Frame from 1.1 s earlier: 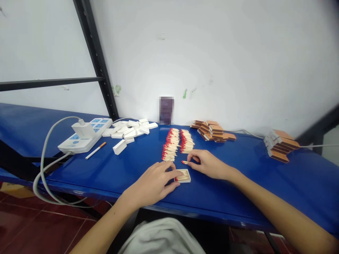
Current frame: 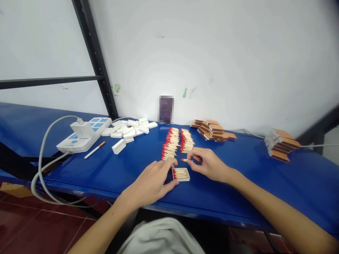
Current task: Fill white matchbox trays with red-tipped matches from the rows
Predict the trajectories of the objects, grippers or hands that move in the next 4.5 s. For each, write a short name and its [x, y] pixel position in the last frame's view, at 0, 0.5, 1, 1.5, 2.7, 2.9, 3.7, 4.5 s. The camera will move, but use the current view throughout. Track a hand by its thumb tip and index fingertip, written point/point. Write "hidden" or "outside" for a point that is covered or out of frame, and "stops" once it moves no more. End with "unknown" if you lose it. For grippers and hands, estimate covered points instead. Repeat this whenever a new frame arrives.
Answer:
small bunch of red-tipped matches: [187, 161] [182, 173] [182, 173] [183, 173] hidden hidden hidden hidden
left hand: [177, 181]/[178, 166] [178, 183]/[179, 175] [178, 183]/[181, 177] [179, 183]/[183, 169] [178, 183]/[184, 170] stops
right hand: [189, 162]/[190, 164] [186, 174]/[185, 176] [186, 172]/[184, 174] [186, 174]/[190, 177] [190, 157]/[187, 156] [189, 157]/[186, 157] [189, 160]/[186, 161] [190, 160]/[187, 163]

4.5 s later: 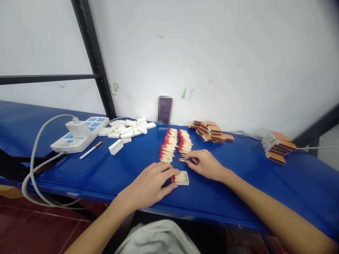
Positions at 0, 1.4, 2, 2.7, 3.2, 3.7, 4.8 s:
right hand: [188, 162]/[185, 164] [189, 160]/[185, 160] [189, 159]/[184, 158] [186, 160]/[181, 155] [188, 158]/[184, 159] [189, 160]/[183, 158] [187, 163]/[182, 156]

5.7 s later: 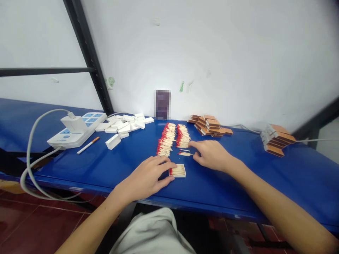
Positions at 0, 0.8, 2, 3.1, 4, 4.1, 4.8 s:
small bunch of red-tipped matches: [184, 153] [184, 153] [181, 158] stops
right hand: [196, 152]/[190, 148] [189, 151]/[187, 151] [182, 159]/[181, 159] [187, 163]/[185, 162] [185, 160]/[178, 152] [185, 160]/[178, 149] [185, 160]/[184, 160]

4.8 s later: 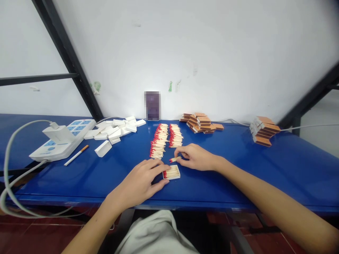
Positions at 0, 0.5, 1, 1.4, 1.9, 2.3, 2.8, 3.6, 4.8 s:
small bunch of red-tipped matches: [175, 159] [175, 160] [175, 159] [176, 161] [177, 162] [176, 160] [172, 167] [169, 171] [169, 172]
left hand: [167, 180]/[172, 170] [167, 180]/[172, 171] [167, 180]/[172, 171] [167, 180]/[172, 171] [166, 180]/[171, 172] [167, 180]/[172, 170] [167, 180]/[170, 160] [165, 176]/[171, 171] [166, 176]/[170, 175]
right hand: [178, 160]/[178, 160] [178, 161]/[178, 161] [178, 161]/[174, 159] [178, 161]/[177, 163] [182, 163]/[181, 163] [179, 160]/[179, 160] [172, 170]/[173, 171] [173, 176]/[174, 177] [173, 173]/[175, 172]

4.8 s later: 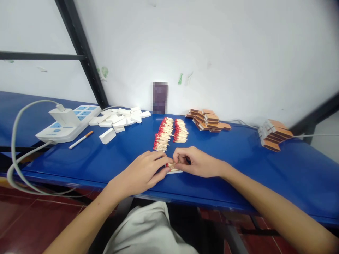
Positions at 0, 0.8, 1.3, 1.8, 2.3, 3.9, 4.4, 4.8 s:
white matchbox tray: [174, 168] [173, 164] [176, 166] [173, 166] [172, 163] [198, 147] hidden hidden
orange matchbox sleeve: [225, 126] [223, 123] [225, 128] [189, 168] [187, 164] [205, 148] [275, 142] [274, 142]
left hand: [169, 169]/[173, 168] [167, 169]/[175, 167] [167, 171]/[177, 166] [167, 170]/[176, 164] [166, 168]/[174, 160] [142, 149]/[141, 141] unknown
right hand: [176, 166]/[178, 166] [222, 122]/[220, 122] [224, 130]/[223, 127] [190, 179]/[186, 164] [185, 174]/[177, 155] [206, 153]/[208, 151] [271, 144]/[274, 141] [273, 144]/[276, 140]

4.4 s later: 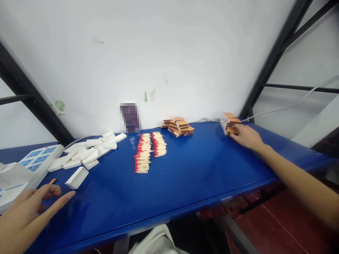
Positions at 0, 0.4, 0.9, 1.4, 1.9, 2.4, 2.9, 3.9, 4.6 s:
white matchbox tray: [77, 178] [77, 176] [114, 177] [167, 186] [161, 176] [161, 180] stops
orange matchbox sleeve: hidden hidden hidden [178, 123] [184, 124] [183, 148] [185, 149] hidden hidden
right hand: [231, 133]/[232, 129] [232, 132]/[233, 128] [176, 151]/[177, 154] [176, 132]/[175, 132] [184, 126]/[179, 123] [174, 154]/[175, 150] [156, 152]/[155, 150] [154, 148]/[154, 148] [149, 148]/[149, 150]

